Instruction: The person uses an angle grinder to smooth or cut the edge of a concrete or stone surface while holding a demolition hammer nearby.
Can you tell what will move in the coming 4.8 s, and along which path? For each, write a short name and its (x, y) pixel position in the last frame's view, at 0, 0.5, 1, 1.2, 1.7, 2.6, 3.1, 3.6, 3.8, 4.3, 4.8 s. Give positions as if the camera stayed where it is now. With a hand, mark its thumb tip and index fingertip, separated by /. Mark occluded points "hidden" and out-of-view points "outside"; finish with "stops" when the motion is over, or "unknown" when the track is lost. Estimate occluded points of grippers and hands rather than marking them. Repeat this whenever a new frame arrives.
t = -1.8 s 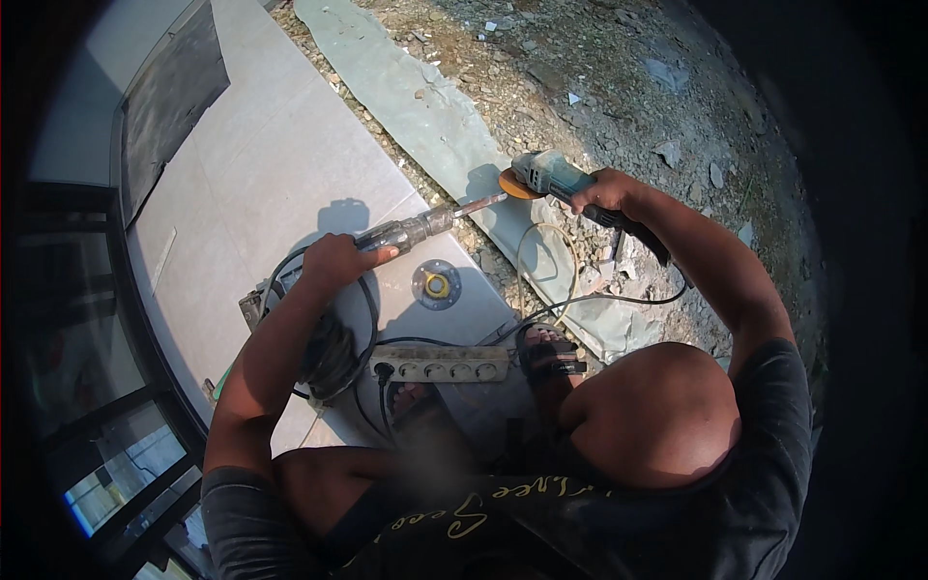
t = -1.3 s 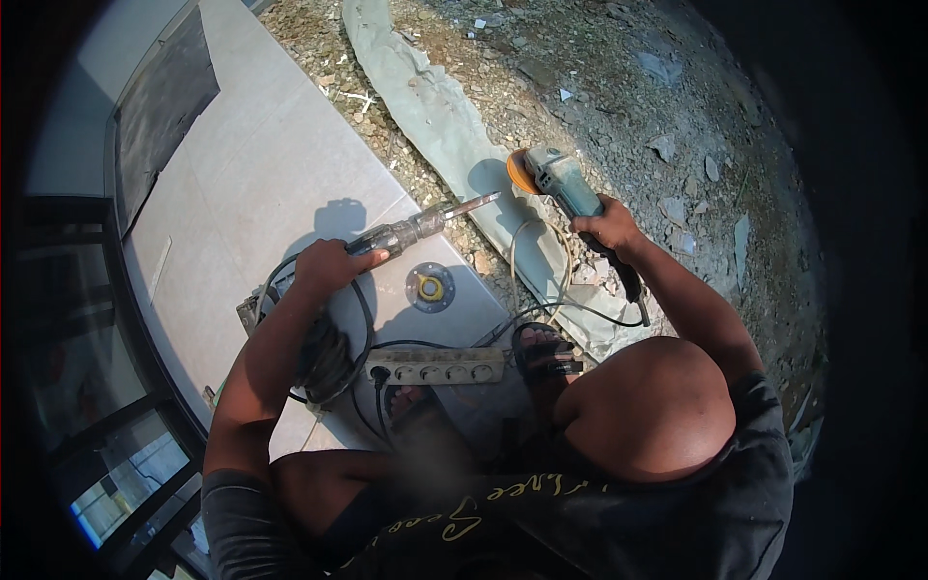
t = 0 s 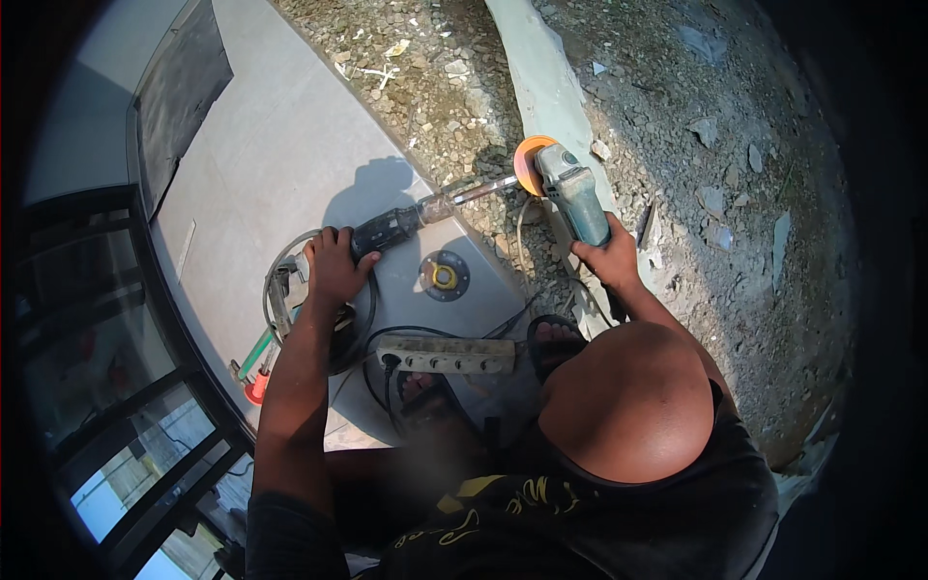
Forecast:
teal angle grinder with orange disc: (574, 196) (577, 194) (576, 191) (575, 191) (570, 187) (566, 176) (564, 170) (563, 171) (562, 171) (561, 166) (559, 163)
right hand: (575, 247)/(606, 214) (576, 243)/(600, 213) (575, 241)/(600, 212) (575, 240)/(594, 215) (574, 236)/(591, 214) (573, 226)/(592, 199) (572, 220)/(591, 194) (570, 222)/(588, 196) (571, 219)/(593, 190) (569, 216)/(585, 194) (570, 212)/(591, 182)

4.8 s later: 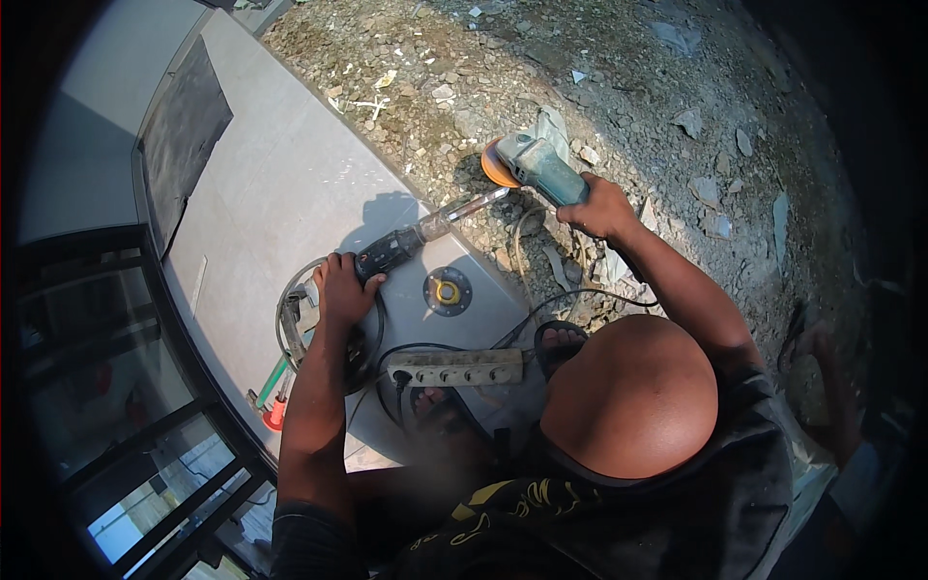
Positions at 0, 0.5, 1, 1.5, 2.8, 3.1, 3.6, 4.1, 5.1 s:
teal angle grinder with orange disc: (547, 171) (562, 182) (581, 180) (580, 179) (582, 177) (580, 177) (583, 177) (584, 176) (570, 187)
demolition hammer with chisel bit: (360, 262) (360, 264) (346, 277) stops
left hand: (380, 278)/(351, 257) (383, 278)/(352, 259) (347, 326)/(324, 273) (341, 326)/(300, 297) (341, 326)/(298, 302) unknown
right hand: (562, 217)/(580, 187) (593, 225)/(601, 196) (616, 221)/(620, 196) (607, 220)/(615, 198) (611, 217)/(615, 201) (608, 217)/(612, 201) (610, 213)/(616, 205) (611, 212)/(615, 200) (595, 235)/(612, 189)

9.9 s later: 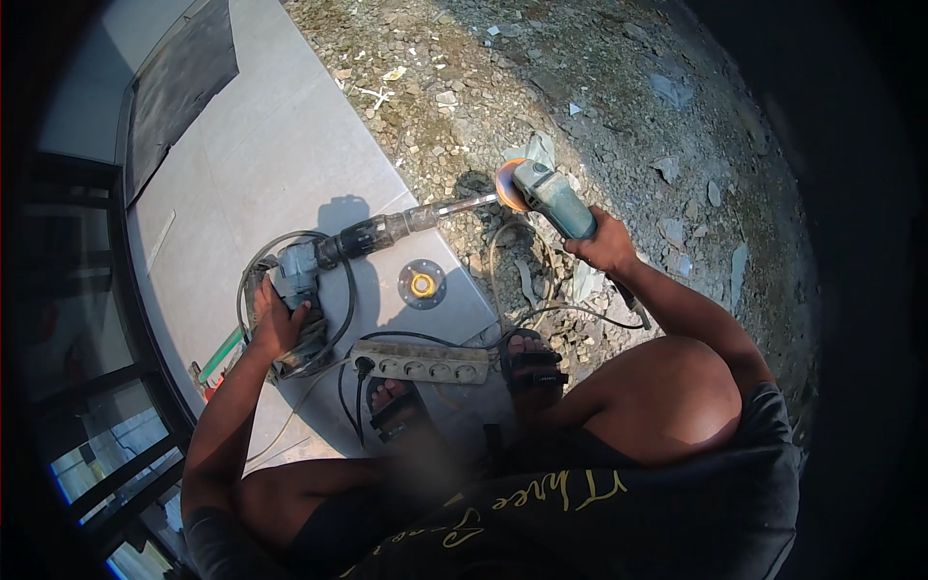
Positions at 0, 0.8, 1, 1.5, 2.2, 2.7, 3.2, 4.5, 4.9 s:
teal angle grinder with orange disc: (557, 200) (555, 194) (554, 193) (549, 192) (547, 187) (545, 185) (547, 186) (595, 235) (587, 240)
right hand: (568, 245)/(588, 211) (564, 240)/(581, 213) (565, 236)/(580, 216) (560, 233)/(574, 213) (559, 229)/(574, 208) (557, 228)/(572, 204) (559, 229)/(575, 205) (595, 274)/(599, 262) (579, 275)/(582, 267)

